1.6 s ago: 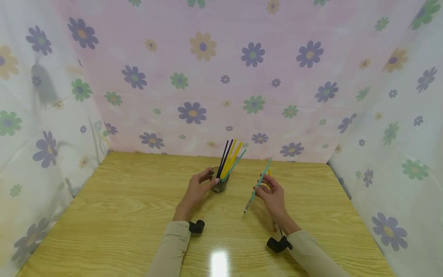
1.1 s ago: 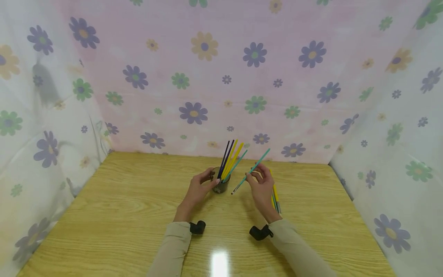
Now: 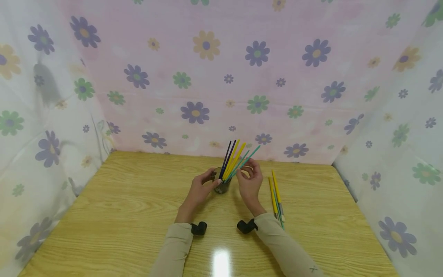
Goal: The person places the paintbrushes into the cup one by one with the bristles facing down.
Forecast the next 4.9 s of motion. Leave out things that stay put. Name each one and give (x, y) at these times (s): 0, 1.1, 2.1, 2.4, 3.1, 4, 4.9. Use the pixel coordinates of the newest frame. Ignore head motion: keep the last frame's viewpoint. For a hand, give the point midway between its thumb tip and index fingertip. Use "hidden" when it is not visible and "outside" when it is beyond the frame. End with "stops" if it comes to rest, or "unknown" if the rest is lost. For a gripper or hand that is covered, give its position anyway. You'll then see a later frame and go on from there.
right hand: (237, 164) (232, 168) (249, 178) (266, 179) (288, 196) (277, 192) (277, 193)

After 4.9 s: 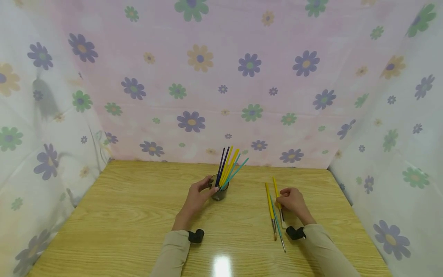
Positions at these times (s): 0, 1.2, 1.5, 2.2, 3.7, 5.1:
yellow paintbrush with white bristles: (279, 202) (284, 201) (284, 202) (276, 198) (240, 167) (236, 171)
right hand: (274, 197) (279, 195) (279, 196) (271, 192) (236, 164) (231, 171)

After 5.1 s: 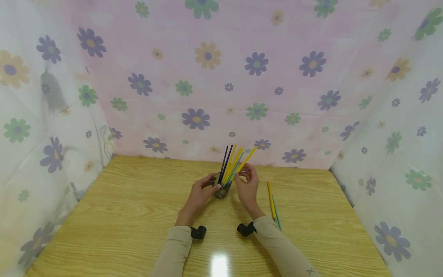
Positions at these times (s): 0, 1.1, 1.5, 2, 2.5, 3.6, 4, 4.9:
right hand: (234, 169) (228, 173) (230, 176) (240, 182) (260, 187) (273, 204) stops

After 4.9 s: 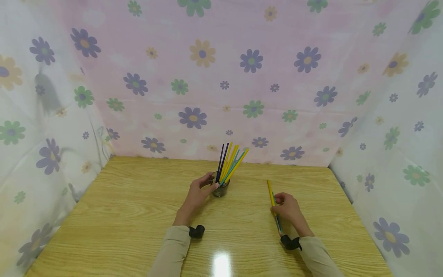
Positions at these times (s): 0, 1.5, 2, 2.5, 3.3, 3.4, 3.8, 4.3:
teal paintbrush with pale tip: (279, 219) (283, 218) (285, 218) (287, 220) stops
right hand: (269, 204) (270, 203) (279, 208) (280, 216) stops

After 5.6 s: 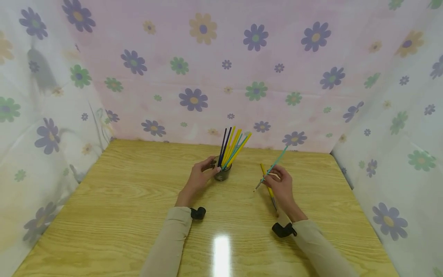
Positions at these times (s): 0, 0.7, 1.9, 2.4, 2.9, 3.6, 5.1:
teal paintbrush with pale tip: (270, 170) (245, 153) (233, 155) stops
right hand: (262, 172) (238, 154) (227, 158) (234, 161) (259, 168) (264, 183) (268, 183)

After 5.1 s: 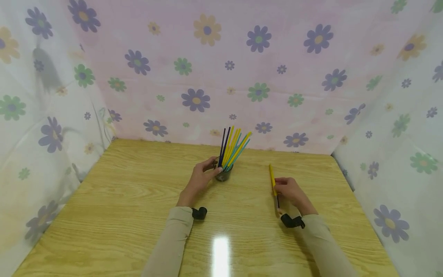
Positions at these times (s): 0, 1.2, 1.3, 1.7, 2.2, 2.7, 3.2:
yellow paintbrush with brown bristles: (276, 192) (263, 178) (263, 174) (259, 162) (249, 152) (241, 155) (238, 156)
right hand: (270, 184) (259, 174) (258, 171) (253, 161) (244, 152) (236, 155) (233, 158)

